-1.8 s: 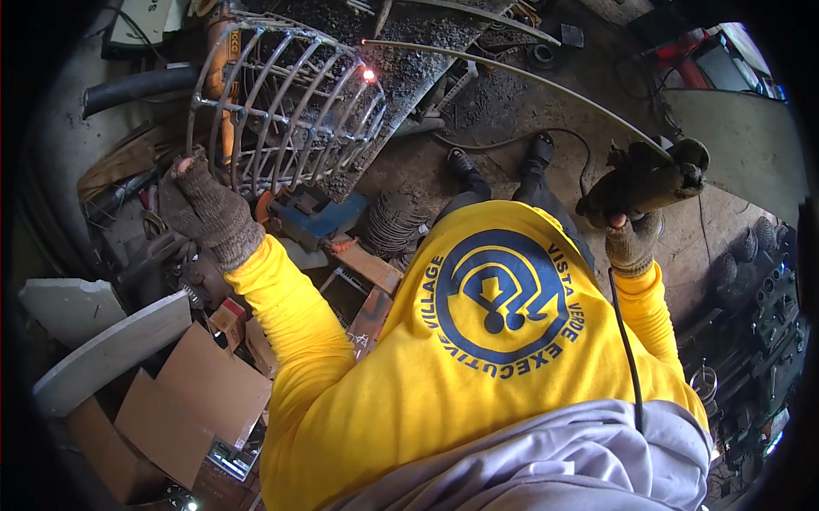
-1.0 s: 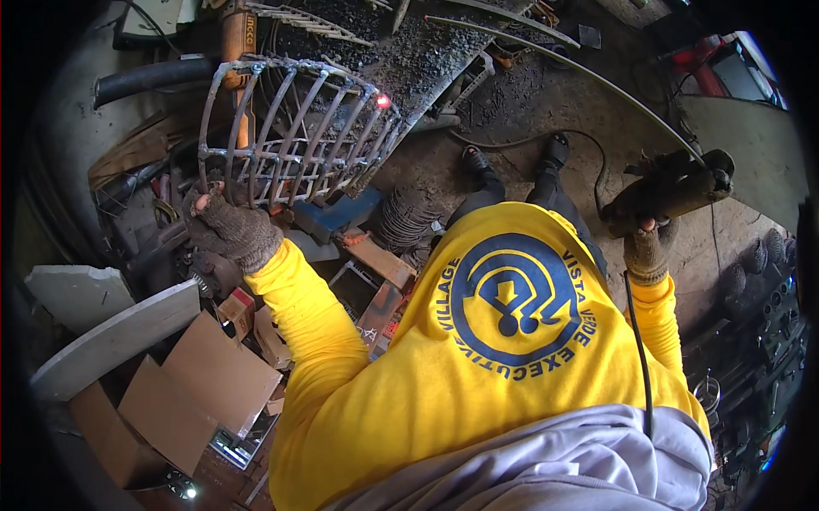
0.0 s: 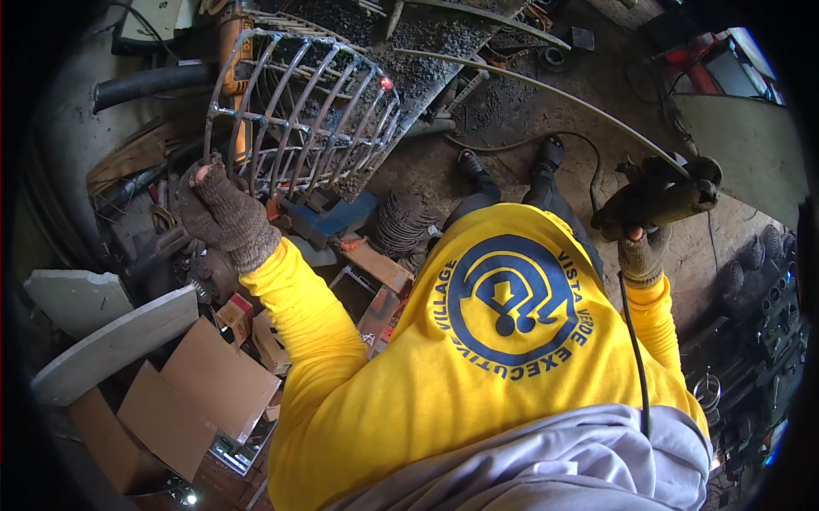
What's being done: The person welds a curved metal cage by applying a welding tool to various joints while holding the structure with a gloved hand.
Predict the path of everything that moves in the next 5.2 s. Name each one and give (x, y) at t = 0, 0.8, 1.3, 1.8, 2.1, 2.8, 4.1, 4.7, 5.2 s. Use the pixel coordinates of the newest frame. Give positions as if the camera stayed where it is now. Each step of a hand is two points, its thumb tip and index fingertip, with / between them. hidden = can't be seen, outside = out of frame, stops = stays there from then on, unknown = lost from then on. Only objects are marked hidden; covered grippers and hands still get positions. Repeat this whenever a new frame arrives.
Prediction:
curved metal rod cage: (302, 115) (301, 108) (305, 107) (307, 112) (304, 117) (371, 212) (414, 169) (418, 163) (411, 169)
welding electrode holder with rod: (657, 201) (664, 168) (758, 103) hidden hidden hidden hidden hidden hidden
metal chipping hammer: (473, 10) (473, 10) (473, 10) (473, 10) (473, 10) (473, 10) (446, 159) (444, 152) (420, 149)
left hand: (205, 162)/(213, 166) (201, 159)/(212, 158) (212, 153)/(220, 150) (212, 161)/(220, 159) (218, 181)/(214, 190) (314, 279)/(319, 268) (373, 210)/(367, 208) (380, 206)/(372, 203) (370, 208)/(365, 206)
right hand: (629, 232)/(633, 173) (623, 196)/(639, 153) (721, 114)/(740, 112) unknown

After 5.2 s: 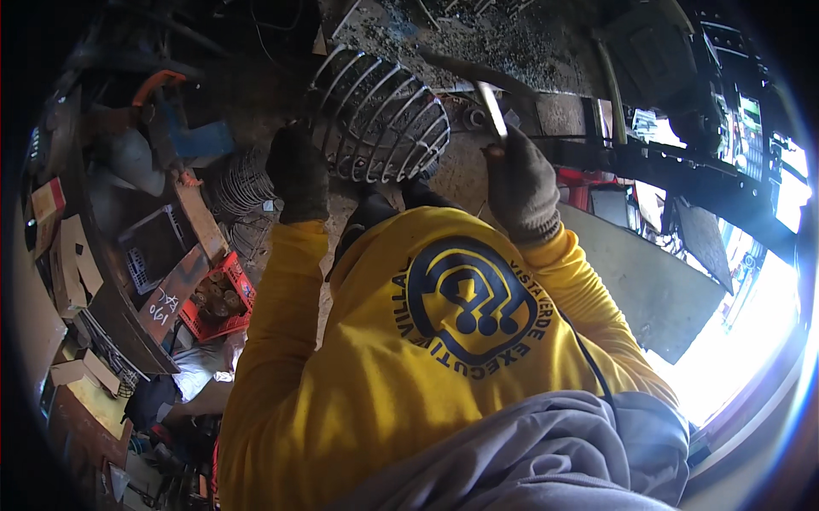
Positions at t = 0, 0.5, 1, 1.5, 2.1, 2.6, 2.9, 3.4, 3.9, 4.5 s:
curved metal rod cage: (377, 118) (378, 118) (378, 117) (377, 117) (381, 121) (380, 118) (360, 124) (368, 114) (414, 78) (448, 80)
metal chipping hammer: (491, 110) (496, 137) (503, 114) (491, 106) (454, 77) (513, 53) (568, 40) (572, 77) stops
left hand: (303, 127)/(300, 123) (304, 127)/(302, 123) (304, 128)/(301, 123) (304, 129)/(303, 120) (303, 132)/(303, 117) (306, 128)/(306, 122) (279, 143)/(273, 135) (257, 124)/(256, 125) (282, 60)/(244, 51) (424, 29)/outside
right hand: (490, 150)/(495, 125) (484, 155)/(492, 123) (494, 157)/(504, 126) (485, 137)/(494, 108) (472, 127)/(479, 97) (507, 106)/(513, 83) (561, 62)/(570, 46) (630, 130)/(650, 134) (656, 136)/(657, 153) (662, 136)/(661, 146)

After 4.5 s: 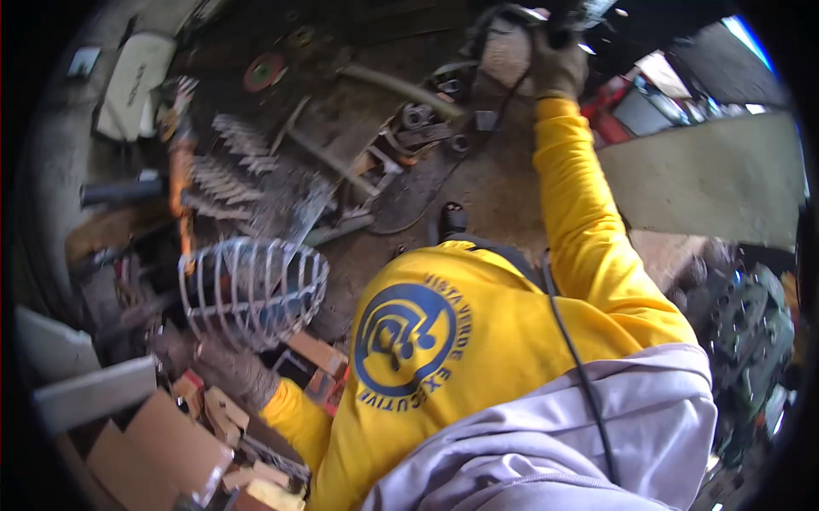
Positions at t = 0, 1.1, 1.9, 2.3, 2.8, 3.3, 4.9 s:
curved metal rod cage: (252, 291) (235, 287) (273, 264) (277, 263) (282, 263) (287, 259) (290, 256)
welding electrode holder with rod: (576, 18) (570, 98) (457, 258) (442, 266) (436, 273) (436, 272) (446, 265)
left hand: (193, 347)/(181, 325) (188, 321)/(179, 314) (212, 268)/(229, 272) (218, 269)/(235, 274) (225, 272)/(232, 271) (233, 274)/(227, 263) (239, 276)/(231, 266)
right hand: (536, 26)/(561, 31) (556, 129)/(548, 115) (433, 291)/(442, 258) (418, 298)/(423, 267) (413, 300)/(418, 276) (414, 299)/(419, 277) (422, 293)/(426, 259)

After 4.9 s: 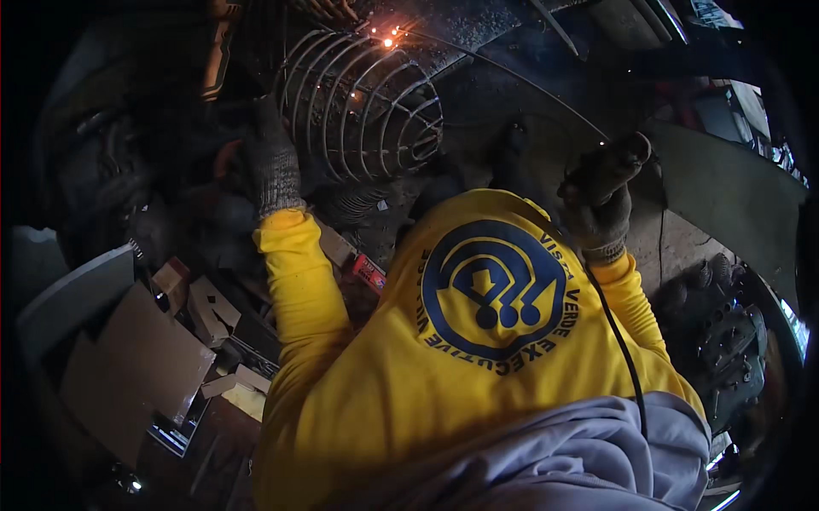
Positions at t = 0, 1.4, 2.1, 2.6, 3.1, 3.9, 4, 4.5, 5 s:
left hand: (279, 124)/(267, 110) (268, 113)/(274, 119) (269, 121)/(278, 122) (278, 139)/(264, 123) (280, 132)/(271, 125) (279, 135)/(269, 123) (281, 131)/(267, 120) (283, 137)/(269, 122) (286, 144)/(272, 132)

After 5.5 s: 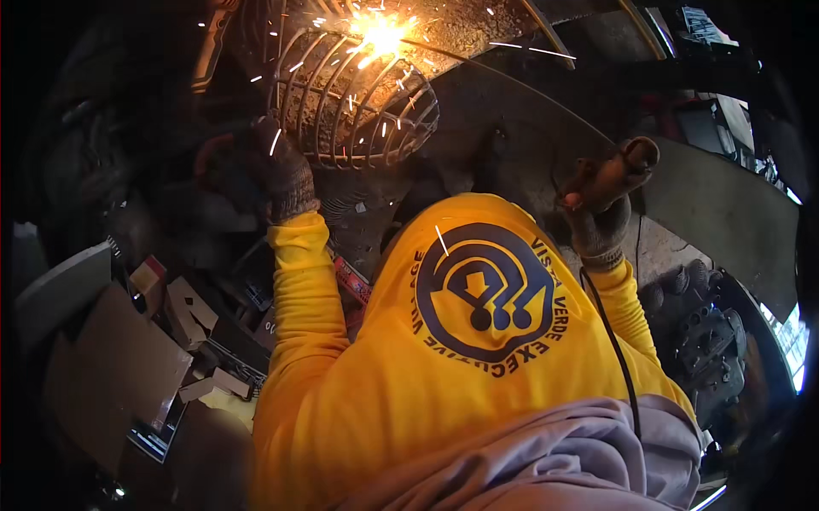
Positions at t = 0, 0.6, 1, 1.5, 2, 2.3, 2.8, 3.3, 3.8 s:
welding electrode holder with rod: (614, 176) (629, 186) (625, 187) (626, 188) (622, 190) (619, 186) (633, 191) (628, 187) (621, 183)
left hand: (277, 125)/(265, 118) (258, 111)/(259, 116) (262, 110)/(257, 117) (272, 110)/(263, 122) (260, 124)/(248, 129) (264, 116)/(257, 122) (276, 114)/(258, 114) (271, 112)/(261, 122) (263, 113)/(270, 116)
right hand: (569, 198)/(584, 161) (580, 207)/(596, 165) (578, 207)/(592, 174) (582, 210)/(593, 176) (575, 207)/(591, 185) (577, 208)/(594, 176) (584, 206)/(604, 173) (581, 207)/(597, 171) (577, 203)/(589, 169)

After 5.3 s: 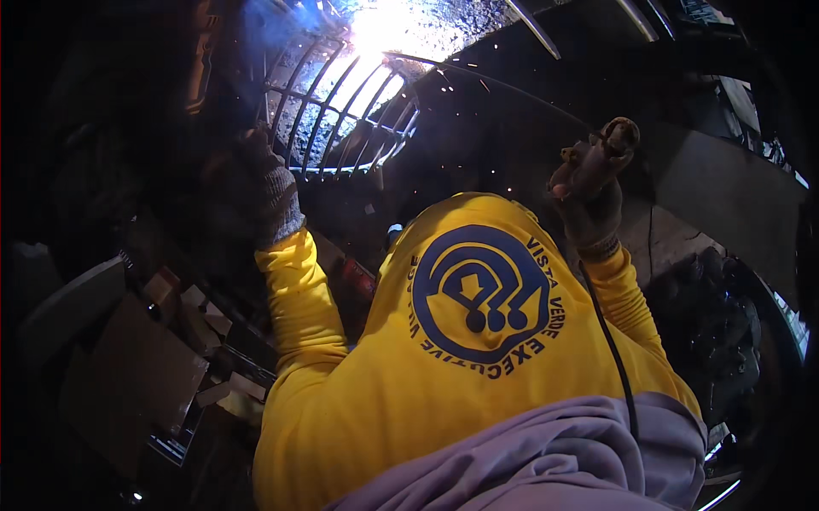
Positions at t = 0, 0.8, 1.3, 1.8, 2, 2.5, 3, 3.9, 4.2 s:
left hand: (261, 141)/(247, 130) (252, 124)/(258, 122) (255, 123)/(258, 120) (260, 128)/(260, 126) (257, 135)/(248, 128) (237, 159)/(223, 147) (253, 138)/(245, 128) (252, 134)/(250, 134) (248, 133)/(254, 133)
right hand: (562, 189)/(570, 151) (565, 193)/(574, 151) (555, 188)/(566, 152) (562, 183)/(569, 151) (556, 182)/(568, 149) (538, 180)/(562, 141) (553, 191)/(559, 146) stops

